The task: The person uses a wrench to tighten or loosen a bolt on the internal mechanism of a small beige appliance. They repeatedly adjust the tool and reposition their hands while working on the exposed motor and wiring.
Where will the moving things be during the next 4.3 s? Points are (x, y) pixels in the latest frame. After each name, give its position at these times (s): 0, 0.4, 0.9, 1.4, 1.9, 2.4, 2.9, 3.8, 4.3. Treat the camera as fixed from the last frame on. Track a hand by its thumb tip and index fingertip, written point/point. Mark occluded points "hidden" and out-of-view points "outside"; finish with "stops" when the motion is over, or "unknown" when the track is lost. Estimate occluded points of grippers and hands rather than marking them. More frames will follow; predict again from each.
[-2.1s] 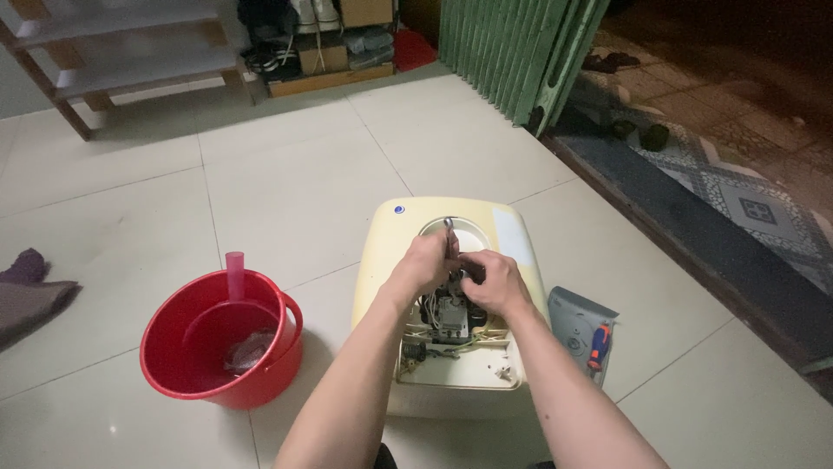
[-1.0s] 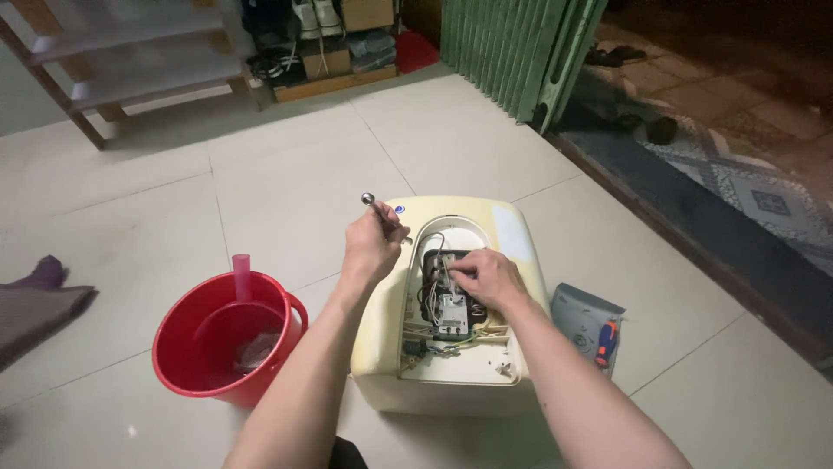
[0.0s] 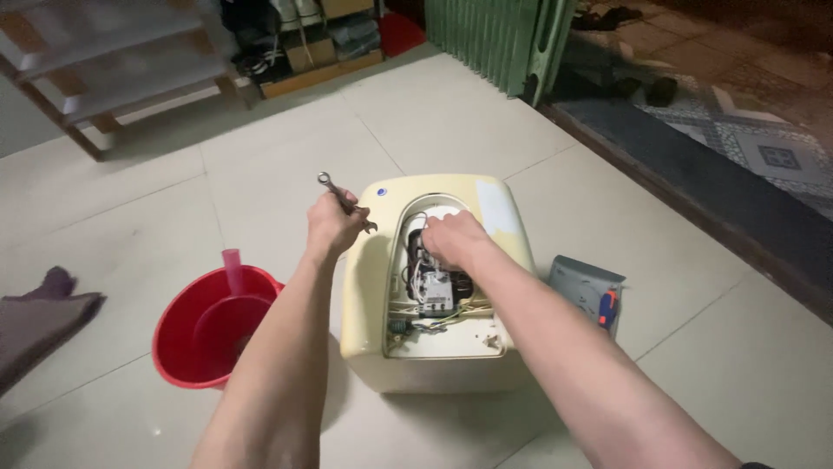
silver combination wrench: (346, 203) (310, 222) (290, 211) (294, 221) (319, 230) (312, 234) (313, 237) (317, 237) (339, 232)
left hand: (365, 214)/(357, 206) (329, 237)/(322, 226) (308, 228)/(301, 213) (305, 245)/(304, 233) (323, 255)/(322, 246) (316, 257)/(318, 248) (318, 258)/(320, 248) (321, 258)/(322, 248) (344, 253)/(344, 243)

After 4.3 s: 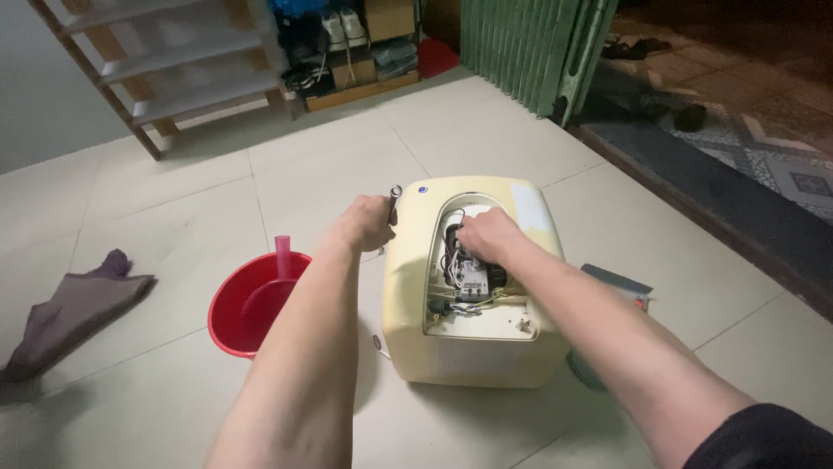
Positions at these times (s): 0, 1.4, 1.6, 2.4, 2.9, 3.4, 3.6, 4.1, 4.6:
silver combination wrench: (389, 216) (459, 213) (463, 214) (464, 221) (475, 225) (458, 212) (429, 205) (403, 207) (409, 206)
left hand: (393, 235)/(393, 226) (467, 226)/(469, 221) (470, 227)/(471, 221) (470, 233)/(472, 228) (479, 242)/(478, 235) (472, 226)/(473, 220) (450, 222)/(444, 217) (423, 221)/(415, 215) (424, 222)/(418, 216)
right hand: (475, 239)/(473, 239) (512, 239)/(515, 226) (515, 240)/(516, 230) (516, 240)/(516, 231) (517, 240)/(517, 231) (518, 240)/(518, 229) (516, 238)/(514, 231) (474, 244)/(479, 236) (472, 238)/(475, 238)

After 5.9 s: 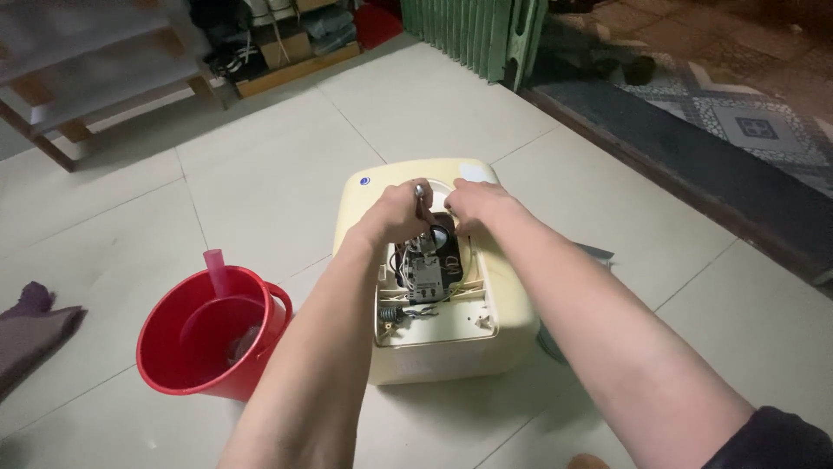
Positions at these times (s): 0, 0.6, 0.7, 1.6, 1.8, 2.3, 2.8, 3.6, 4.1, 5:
silver combination wrench: (423, 212) (412, 204) (410, 207) (415, 206) (394, 197) (354, 200) (332, 206) (401, 217) (411, 216) (422, 213)
left hand: (423, 228)/(428, 209) (420, 221)/(420, 211) (420, 225)/(423, 217) (424, 231)/(424, 221) (414, 219)/(411, 207) (374, 219)/(374, 208) (354, 224)/(351, 216) (424, 234)/(417, 227) (424, 234)/(423, 226) (430, 240)/(431, 228)
right hand: (458, 234)/(453, 214) (459, 233)/(455, 217) (460, 232)/(455, 218) (460, 231)/(456, 217) (439, 213)/(439, 207) (423, 240)/(428, 230) (420, 228)/(422, 229) (448, 235)/(441, 216) stops

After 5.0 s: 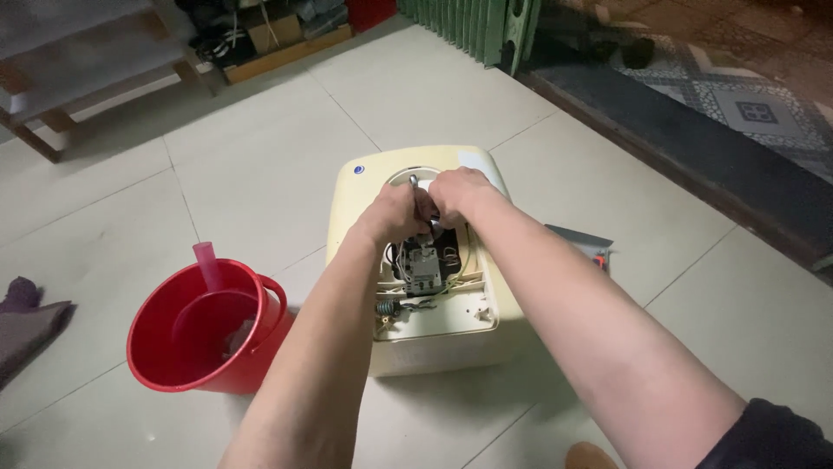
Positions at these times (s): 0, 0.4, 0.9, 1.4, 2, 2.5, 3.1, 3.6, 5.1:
silver combination wrench: (418, 202) (427, 204) (358, 191) (329, 195) (328, 195) (359, 196) (362, 198) (360, 196) (411, 200)
left hand: (426, 230)/(428, 218) (435, 232)/(423, 213) (388, 214)/(381, 201) (362, 217)/(356, 206) (361, 218)/(353, 208) (384, 216)/(378, 208) (388, 216)/(381, 208) (386, 214)/(379, 207) (425, 222)/(426, 219)
right hand: (448, 221)/(442, 208) (451, 219)/(448, 210) (421, 215)/(423, 217) (419, 220)/(416, 215) (412, 220)/(410, 221) (420, 228)/(419, 224) (410, 226)/(413, 215) (406, 206)/(414, 206) (462, 190)/(467, 181)

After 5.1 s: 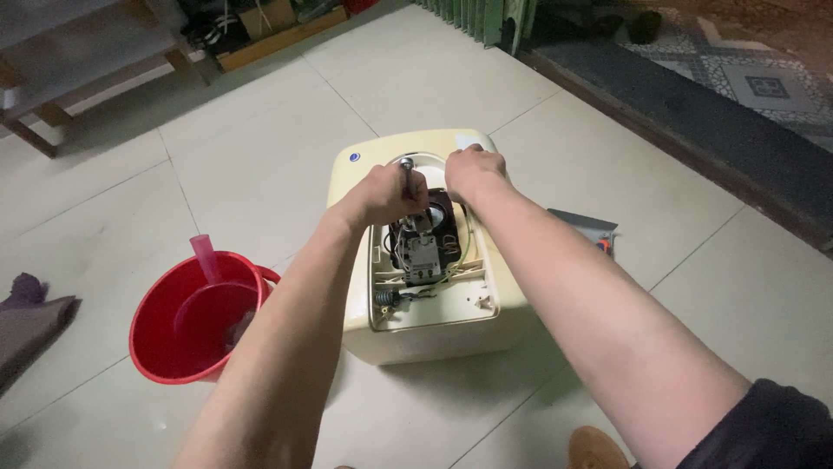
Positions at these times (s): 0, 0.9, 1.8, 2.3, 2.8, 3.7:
silver combination wrench: (410, 186) (411, 187) (433, 191) (430, 189) (428, 181) (317, 176)
left hand: (425, 209)/(425, 206) (420, 205)/(430, 202) (432, 208)/(436, 207) (427, 212)/(428, 206) (427, 207)/(423, 203) (348, 189)/(351, 193)
right hand: (463, 175)/(468, 166) (459, 183)/(467, 166) (456, 178)/(467, 164) (458, 172)/(465, 164) (460, 184)/(465, 168) (403, 208)/(415, 198)

